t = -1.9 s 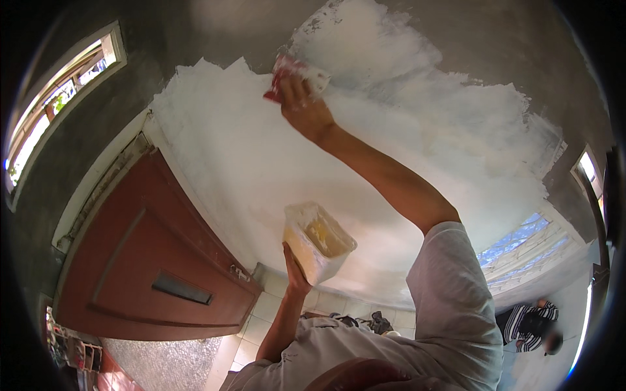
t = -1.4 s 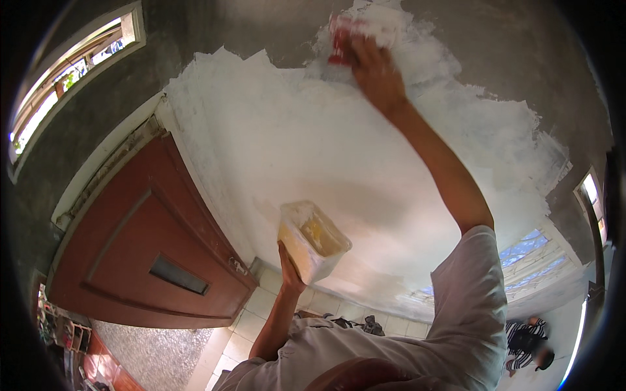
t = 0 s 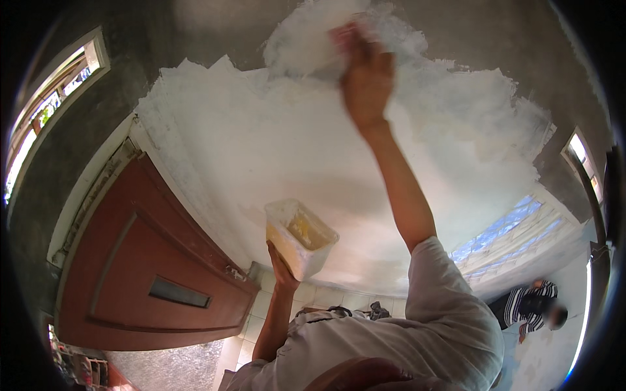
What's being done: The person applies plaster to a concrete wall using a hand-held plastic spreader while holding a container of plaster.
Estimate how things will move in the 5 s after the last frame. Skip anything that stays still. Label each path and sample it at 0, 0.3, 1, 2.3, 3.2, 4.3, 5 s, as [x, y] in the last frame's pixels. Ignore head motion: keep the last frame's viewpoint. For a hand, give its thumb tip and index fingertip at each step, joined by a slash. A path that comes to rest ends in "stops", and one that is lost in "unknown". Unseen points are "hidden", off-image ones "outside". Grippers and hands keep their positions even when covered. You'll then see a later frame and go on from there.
red plastic spreader: [350, 37] [252, 115] [245, 126] [245, 130] [239, 103] [344, 4] [249, 48]
plastic tub of plaster: [301, 239] [294, 243] [291, 243] [290, 242] [289, 243] [294, 238] [282, 243]
left hand: [271, 244]/[288, 225] [266, 249]/[286, 234] [262, 265]/[275, 236] [260, 250]/[279, 234] [262, 251]/[275, 240] [268, 251]/[279, 229] [251, 251]/[270, 235]
right hand: [354, 63]/[353, 33] [263, 131]/[257, 113] [263, 135]/[249, 122] [245, 142]/[246, 124] [252, 122]/[244, 102] [349, 24]/[355, 2] [237, 77]/[234, 61]

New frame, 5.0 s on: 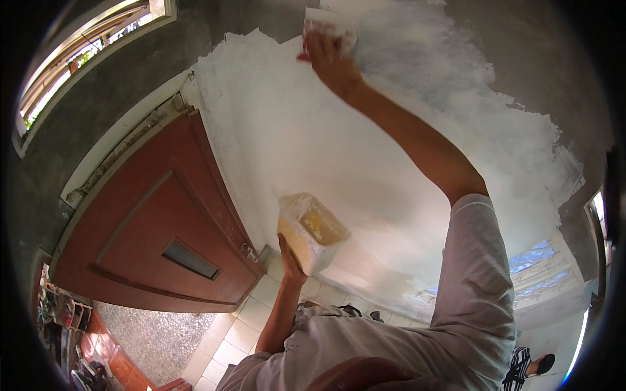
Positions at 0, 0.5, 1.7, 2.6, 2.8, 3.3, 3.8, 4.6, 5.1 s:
red plastic spreader: [325, 35] outside [293, 126] [283, 90] [307, 32] [293, 31] [295, 79] [290, 143] [325, 32]
right hand: [308, 60]/[308, 43] [379, 8]/outside [303, 140]/[296, 121] [288, 103]/[284, 82] [289, 49]/[299, 27] [316, 42]/[296, 26] [276, 95]/[289, 71] [298, 152]/[289, 141] [317, 43]/[333, 26]

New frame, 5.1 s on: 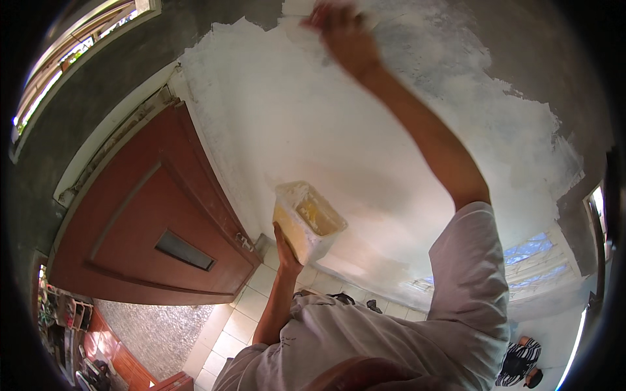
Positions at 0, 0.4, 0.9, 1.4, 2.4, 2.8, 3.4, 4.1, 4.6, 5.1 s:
red plastic spreader: [321, 17] [278, 110] [276, 51] [252, 12] [266, 78] [287, 19] [294, 132] [284, 150] [469, 36] [337, 167]
plastic tub of plaster: [308, 221] [296, 226] [301, 220] [294, 223] [284, 218] [278, 227] [296, 225] [309, 225] [334, 221] [309, 229]
left hand: [276, 222]/[297, 210] [265, 230]/[285, 216] [269, 225]/[290, 211] [262, 229]/[284, 214] [254, 230]/[270, 216] [248, 235]/[265, 218] [264, 233]/[284, 220] [275, 229]/[296, 218] [301, 216]/[324, 208] [278, 231]/[299, 220]
right hand: [312, 28]/[329, 10] [291, 120]/[276, 111] [260, 64]/[272, 41] [250, 21]/[250, 9] [251, 96]/[257, 76] [318, 38]/[287, 21] [282, 147]/[287, 127] [281, 158]/[284, 141] [465, 60]/[473, 37] [342, 169]/[339, 168]

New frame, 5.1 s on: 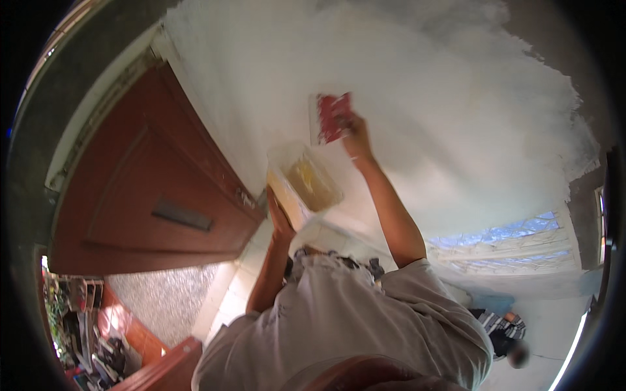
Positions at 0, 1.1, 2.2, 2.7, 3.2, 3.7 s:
red plastic spreader: [331, 117] [351, 196] [352, 199] [340, 209] [332, 212] [319, 212]
plastic tub of plaster: [303, 185] [318, 204] [344, 203] [330, 217] [329, 223] [321, 225]
left hand: [269, 188]/[292, 176] [288, 196]/[307, 180] [306, 192]/[321, 177] [292, 204]/[320, 195] [295, 209]/[317, 199] [283, 209]/[311, 199]
right hand: [336, 120]/[333, 118] [356, 206]/[358, 200] [358, 200]/[356, 206] [346, 219]/[344, 212] [340, 219]/[338, 211] [329, 219]/[327, 208]

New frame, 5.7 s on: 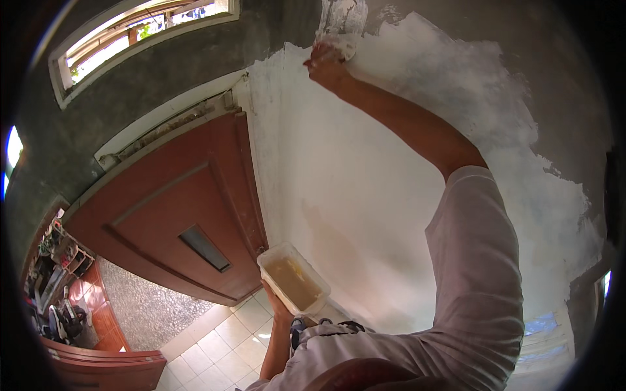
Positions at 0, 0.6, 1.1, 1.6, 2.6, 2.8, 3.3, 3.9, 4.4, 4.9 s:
red plastic spreader: [327, 51] [333, 39] outside [351, 87] outside [354, 44] [318, 16] [327, 120] [353, 97] hidden
plastic tub of plaster: [292, 280] [292, 275] [292, 276] [298, 272] [309, 264] [314, 262] [306, 260] [323, 257] [325, 254] [308, 259]
right hand: [317, 65]/[321, 60] [333, 52]/[329, 47] [327, 10]/[328, 7] [343, 96]/[341, 88] [350, 17]/[340, 7] [343, 50]/[360, 36] [333, 32]/[311, 16] [345, 125]/[326, 120] [343, 110]/[354, 89] outside

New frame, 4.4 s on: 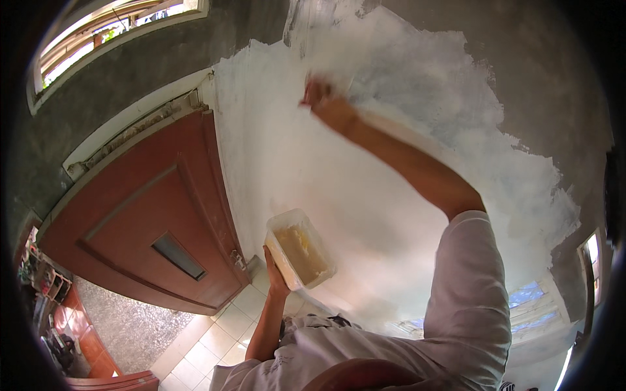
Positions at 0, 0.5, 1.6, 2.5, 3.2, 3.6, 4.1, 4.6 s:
red plastic spreader: [315, 91] hidden [270, 129] [313, 178] [338, 251] [296, 269] [304, 267] [303, 272]
plastic tub of plaster: [299, 249] [282, 257] [273, 259] [287, 261] [278, 276] [284, 278] [278, 279] [293, 278]
left hand: [264, 249]/[289, 237] [248, 259]/[269, 245] [239, 264]/[258, 249] [252, 260]/[276, 248] [255, 270]/[276, 260] [267, 275]/[275, 263] [246, 279]/[262, 267] [252, 277]/[275, 263]
right hand: [305, 104]/[316, 83] outside [274, 134]/[273, 122] [317, 181]/[313, 177] [352, 248]/[348, 246] [303, 284]/[300, 263] [311, 280]/[305, 261] [307, 278]/[301, 263]

